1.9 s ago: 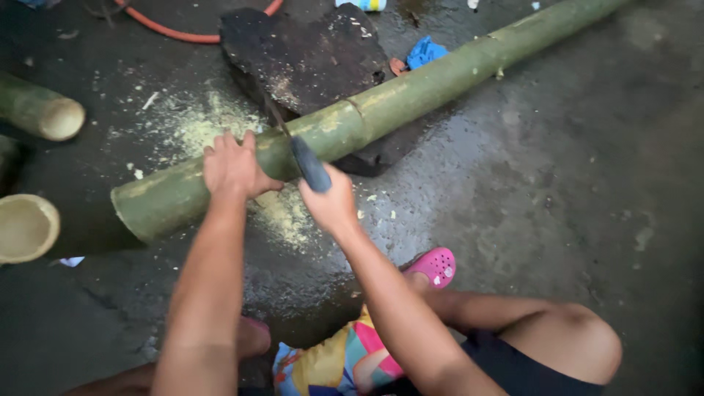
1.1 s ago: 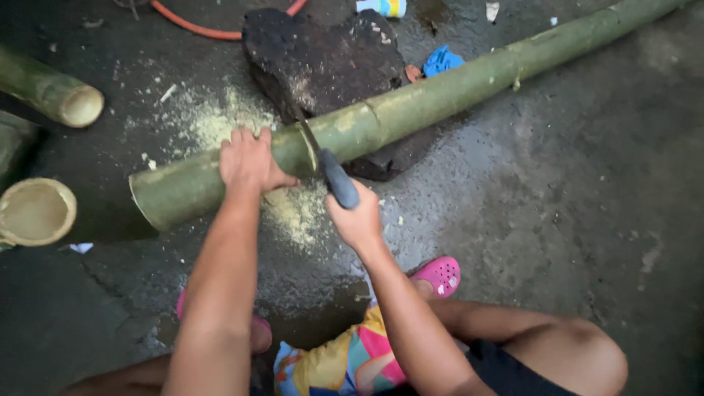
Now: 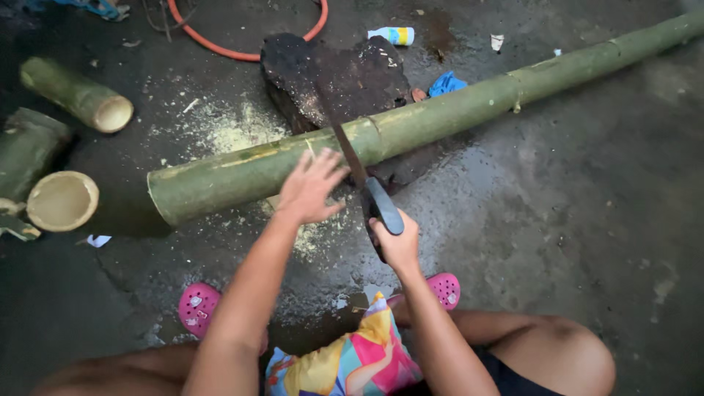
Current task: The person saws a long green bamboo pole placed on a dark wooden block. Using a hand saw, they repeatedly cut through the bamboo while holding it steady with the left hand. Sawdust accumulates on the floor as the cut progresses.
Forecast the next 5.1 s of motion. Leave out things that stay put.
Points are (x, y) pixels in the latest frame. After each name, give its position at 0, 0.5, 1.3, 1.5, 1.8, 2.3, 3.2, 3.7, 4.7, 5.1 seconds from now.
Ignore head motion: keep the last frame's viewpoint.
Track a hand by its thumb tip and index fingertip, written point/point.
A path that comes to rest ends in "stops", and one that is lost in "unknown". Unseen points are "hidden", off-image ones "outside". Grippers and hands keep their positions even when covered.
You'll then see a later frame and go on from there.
long green bamboo pole: (409, 126) (407, 119) (415, 125) (415, 128) (416, 128) (410, 109) (402, 110) stops
hand saw with gray handle: (356, 167) (341, 171) (340, 167) (339, 164) (337, 160) (339, 157) (334, 159) (326, 156) (315, 143) (329, 171)
left hand: (349, 208)/(348, 164) (212, 151)/(177, 146) (183, 158)/(161, 175) (183, 162)/(172, 176) (181, 167)/(178, 178) (172, 145)/(176, 163) (295, 180)/(275, 117) (294, 166)/(275, 111) (298, 164)/(273, 113) (300, 165)/(274, 113)
right hand: (373, 221)/(376, 225) (360, 223)/(364, 225) (356, 217)/(362, 219) (353, 215)/(359, 220) (351, 212)/(356, 214) (354, 211)/(358, 212) (354, 209)/(361, 207) (336, 207)/(348, 213) (325, 192)/(332, 192) (346, 231)/(351, 226)

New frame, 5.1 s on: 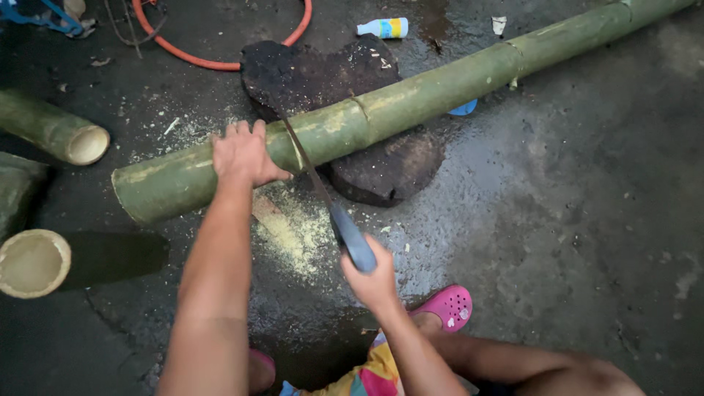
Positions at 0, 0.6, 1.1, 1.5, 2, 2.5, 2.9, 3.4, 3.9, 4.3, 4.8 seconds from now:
long green bamboo pole: (395, 109) (399, 111) (395, 106) (397, 106) (400, 111) (397, 109) (400, 112) (401, 113) (397, 116) (407, 121) (403, 117)
hand saw with gray handle: (321, 189) (324, 209) (287, 121) (322, 194) (301, 143) (304, 154) (311, 169) (301, 141) (319, 197) (314, 174) (332, 176)
left hand: (291, 183)/(258, 128) (291, 184)/(259, 131) (290, 181)/(258, 125) (292, 180)/(260, 129) (292, 180)/(263, 129) (292, 180)/(261, 130) (293, 183)/(263, 134) (293, 183)/(261, 134) (295, 188)/(262, 128) (291, 191)/(259, 134) (312, 183)/(259, 138)
right hand: (344, 254)/(350, 249) (338, 271)/(343, 268) (300, 170)/(309, 168) (337, 260)/(344, 256) (315, 192)/(323, 193) (317, 207)/(324, 205) (325, 224)/(331, 220) (314, 192)/(323, 193) (332, 257)/(337, 250) (329, 231)/(333, 226) (349, 233)/(352, 229)

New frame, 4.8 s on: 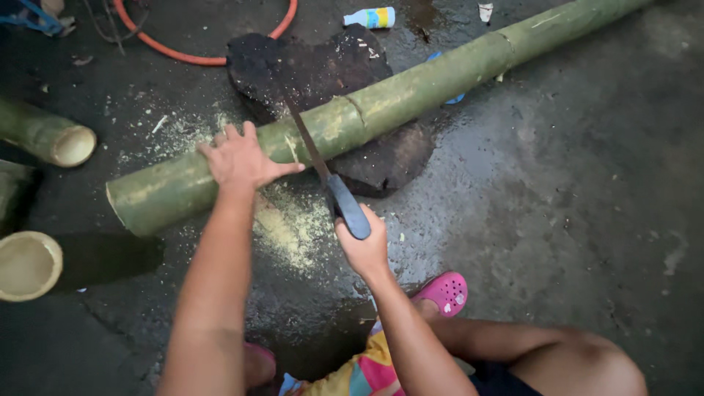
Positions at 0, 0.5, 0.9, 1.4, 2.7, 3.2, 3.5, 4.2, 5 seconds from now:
hand saw with gray handle: (319, 165) (321, 170) (317, 181) (296, 158) (318, 194) (295, 141) (323, 203) (310, 181) (295, 137)
left hand: (300, 172)/(245, 129) (274, 181)/(236, 131) (275, 184)/(242, 133) (275, 182)/(241, 130) (282, 187)/(244, 133) (286, 188)/(246, 131) (285, 189)/(247, 135) (279, 186)/(244, 132) (282, 183)/(243, 130)
right hand: (338, 220)/(341, 217) (342, 225)/(346, 223) (337, 244)/(337, 239) (313, 215)/(318, 213) (334, 254)/(337, 251) (311, 190)/(315, 185) (342, 261)/(347, 259) (327, 238)/(331, 237) (306, 185)/(311, 182)

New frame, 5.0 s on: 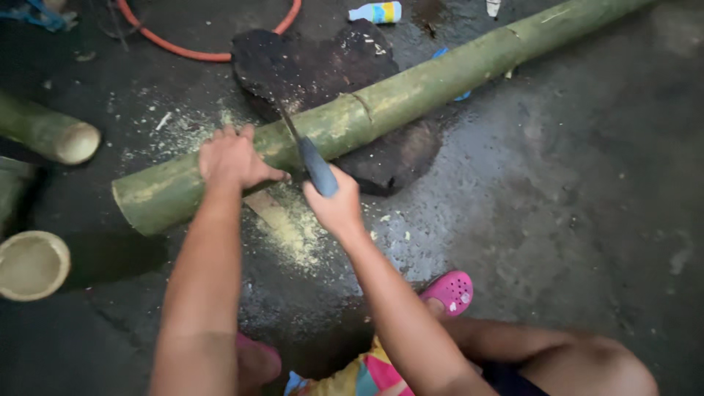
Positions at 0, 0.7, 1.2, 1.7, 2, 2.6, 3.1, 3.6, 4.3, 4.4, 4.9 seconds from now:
hand saw with gray handle: (295, 132) (289, 128) (316, 169) (312, 169) (312, 172) (311, 179) (288, 126) (321, 194) (314, 185) (321, 197) (303, 156)
left hand: (283, 178)/(243, 124) (283, 183)/(243, 123) (289, 188)/(249, 132) (285, 186)/(249, 135) (281, 184)/(246, 135) (276, 180)/(242, 131) (279, 186)/(241, 136) (284, 187)/(243, 131) (283, 188)/(245, 140) (285, 189)/(245, 141) (285, 189)/(245, 135)
right hand: (306, 181)/(311, 178) (305, 176)/(311, 175) (336, 227)/(341, 225) (328, 228)/(334, 223) (329, 228)/(335, 226) (331, 235)/(335, 233) (301, 171)/(306, 172) (343, 255)/(346, 251) (332, 240)/(338, 239) (341, 254)/(346, 254) (319, 199)/(324, 198)

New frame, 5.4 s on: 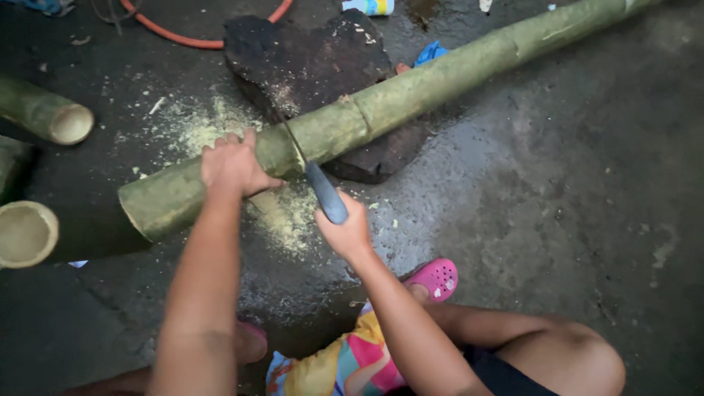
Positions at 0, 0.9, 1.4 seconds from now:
long green bamboo pole: (394, 103) (387, 116) (388, 111)
hand saw with gray handle: (301, 155) (307, 168) (313, 173)
right hand: (319, 211)/(324, 211) (329, 222)/(335, 223) (340, 232)/(342, 228)

